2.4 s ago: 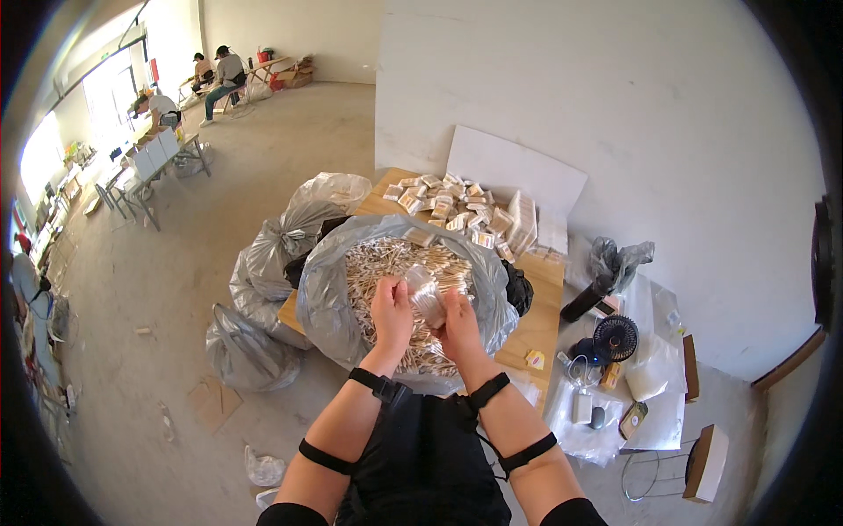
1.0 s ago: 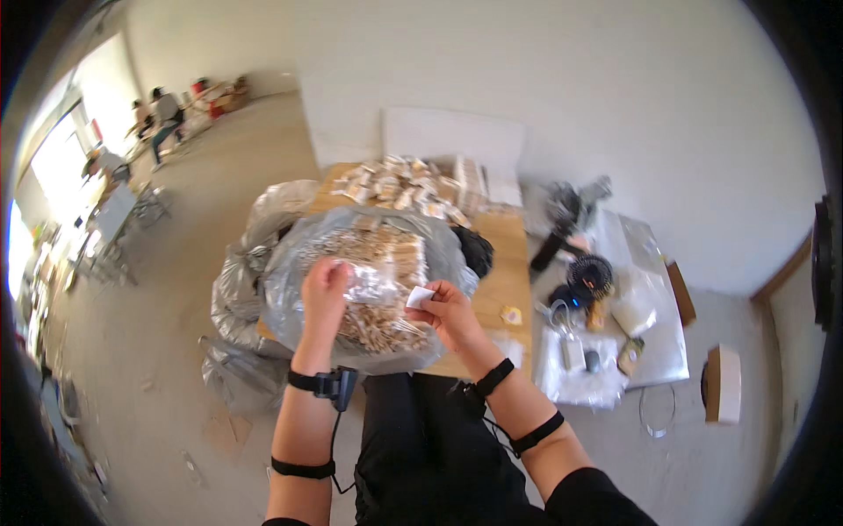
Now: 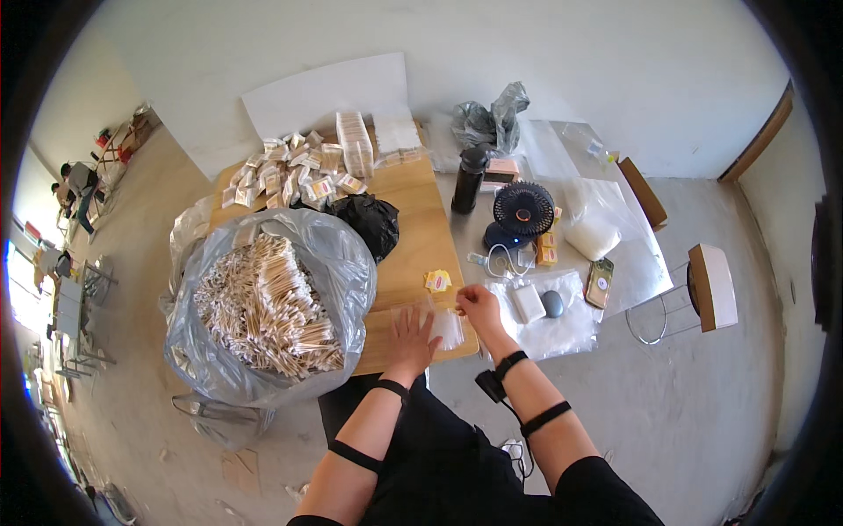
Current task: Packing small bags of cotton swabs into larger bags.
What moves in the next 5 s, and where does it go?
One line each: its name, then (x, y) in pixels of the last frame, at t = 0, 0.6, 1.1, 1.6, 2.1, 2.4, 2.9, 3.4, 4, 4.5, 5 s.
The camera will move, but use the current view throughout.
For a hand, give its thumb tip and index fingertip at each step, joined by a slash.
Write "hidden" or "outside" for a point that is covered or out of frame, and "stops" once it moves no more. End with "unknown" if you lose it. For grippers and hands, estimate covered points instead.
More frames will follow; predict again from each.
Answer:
small clear cotton swab bag: (440, 329) (436, 335) (402, 363) stops
small clear cotton swab bag: (229, 248) (229, 248) (246, 236) (252, 230) (268, 282) (313, 335) (298, 366) (286, 372) (264, 364) (268, 342) (259, 350)
small yellow and white label: (460, 310) (436, 285) stops
small yellow and white label: hidden hidden hidden hidden (273, 276) (321, 324) hidden hidden hidden hidden hidden
left hand: (439, 339)/(430, 311) (439, 339)/(434, 309) (241, 244)/(247, 231) (245, 238)/(248, 239) (250, 284)/(256, 284) (283, 337)/(295, 339) (294, 364)/(301, 368) (293, 368)/(289, 370) (284, 366)/(280, 370) (248, 355)/(253, 345) (254, 343)/(251, 343)
right hand: (459, 295)/(459, 294) (456, 282)/(457, 275) (534, 348)/(535, 348) (534, 355)/(534, 351) (394, 319)/(393, 305) (319, 324)/(324, 302) (314, 364)/(308, 340) (304, 369)/(290, 351) (284, 353)/(276, 342) (297, 324)/(289, 317) (252, 324)/(256, 324)

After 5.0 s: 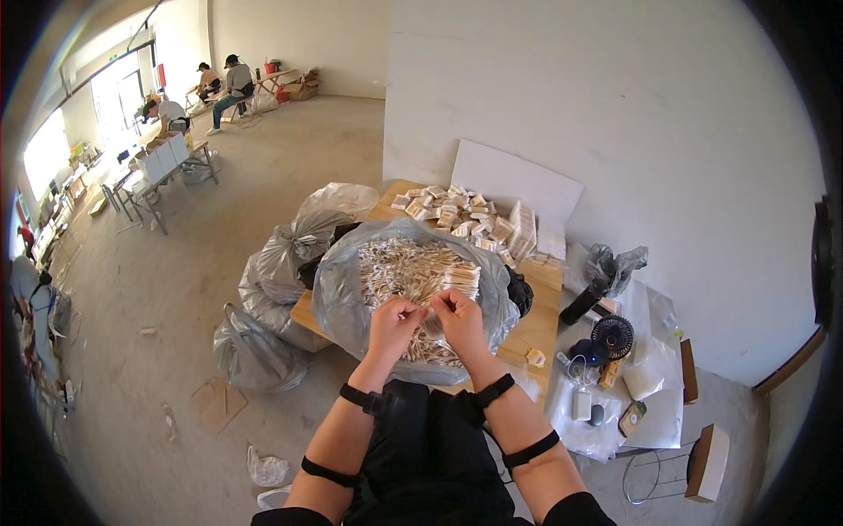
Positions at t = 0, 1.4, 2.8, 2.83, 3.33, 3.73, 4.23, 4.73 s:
small clear cotton swab bag: (432, 320) (392, 297) (423, 312) (438, 326) (513, 390) (519, 394) (509, 385) (509, 385)
small yellow and white label: hidden (394, 298) (507, 336) (521, 343) (532, 361) stops
left hand: (424, 313)/(419, 312) (375, 289)/(370, 298) (406, 302)/(407, 301) (423, 315)/(424, 312) (500, 380)/(503, 361) (512, 404)/(516, 381) (458, 351)/(462, 334) (316, 203)/(317, 216)
right hand: (435, 300)/(435, 302) (449, 278)/(452, 288) (508, 329)/(506, 325) (520, 338)/(518, 333) (539, 371)/(536, 360) (541, 371)/(542, 362) (500, 310)/(516, 290) (527, 200)/(522, 207)

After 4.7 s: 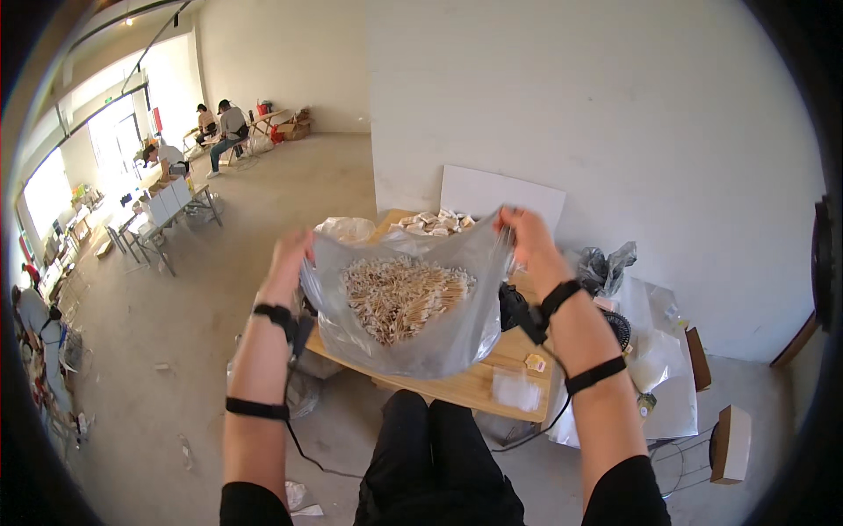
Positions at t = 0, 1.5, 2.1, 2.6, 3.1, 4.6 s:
large gray bag of cotton swabs: (403, 300) (403, 304) (400, 305) (403, 297) (397, 251) (406, 298)
left hand: (312, 234)/(313, 245) (391, 259)/(396, 244) (405, 305)/(410, 278) (393, 276)/(398, 280) (386, 235)/(389, 228) (407, 278)/(406, 287)
right hand: (500, 212)/(497, 219) (406, 246)/(399, 257) (427, 283)/(422, 285) (407, 270)/(401, 262) (422, 231)/(431, 233) (416, 275)/(412, 278)

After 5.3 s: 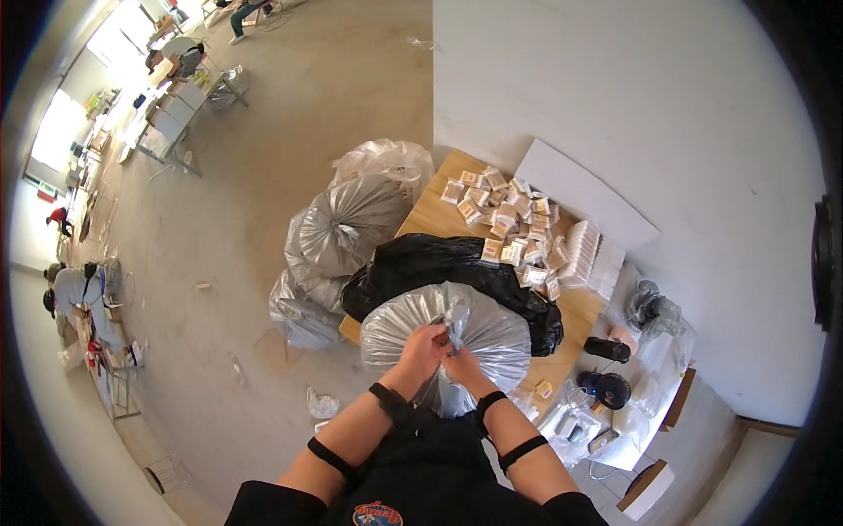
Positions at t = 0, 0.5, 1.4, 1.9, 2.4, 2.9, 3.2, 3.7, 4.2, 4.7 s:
large gray bag of cotton swabs: (445, 342) (444, 344) (444, 344) (442, 347) (436, 348) (312, 336) (242, 314) (282, 288) (307, 292) (295, 290)
left hand: (434, 323)/(437, 330) (428, 351)/(428, 343) (444, 351)/(449, 346) (439, 348)/(442, 348) (451, 352)/(451, 349) (317, 352)/(313, 344) (265, 331)/(259, 334) (286, 305)/(284, 310) (309, 311)/(302, 309) (308, 320)/(306, 317)
right hand: (440, 350)/(444, 346) (443, 360)/(447, 360) (455, 352)/(455, 345) (454, 394)/(448, 391) (510, 367)/(510, 360) (534, 394)/(533, 395) (492, 409)/(491, 408) (486, 433)/(486, 432) (469, 436)/(470, 438) (445, 424)/(446, 425)

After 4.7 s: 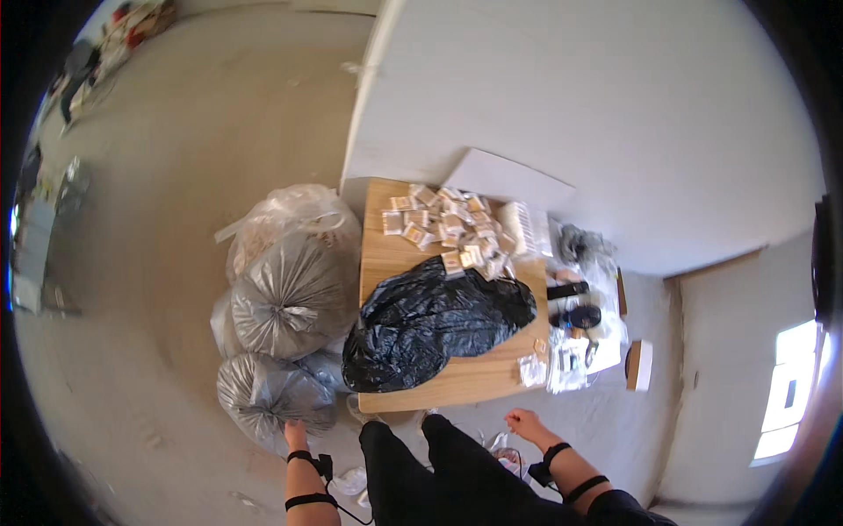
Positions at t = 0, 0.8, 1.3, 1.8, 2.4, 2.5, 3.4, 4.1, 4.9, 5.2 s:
large gray bag of cotton swabs: (274, 398) (289, 415) stops
empty gray plastic bag: (582, 245) (582, 245) (582, 245) (582, 245) (588, 246) (584, 246) (592, 265) (455, 426) (446, 261) (441, 351)
left hand: (302, 417)/(295, 416) (317, 405)/(320, 399) (380, 445)/(369, 443) (389, 464)/(374, 461) (380, 471)/(366, 469) (387, 478)/(371, 477) (604, 313)/(588, 299) (502, 448)/(486, 451) (362, 457)/(355, 445) (338, 432)/(311, 421)
right hand: (509, 419)/(508, 419) (572, 358)/(568, 360) (603, 257)/(602, 251) (622, 235)/(621, 226) (616, 254)/(611, 251) (610, 251)/(606, 248) (615, 345)/(620, 332) (460, 403)/(452, 395) (580, 343)/(585, 333) (581, 335)/(559, 337)

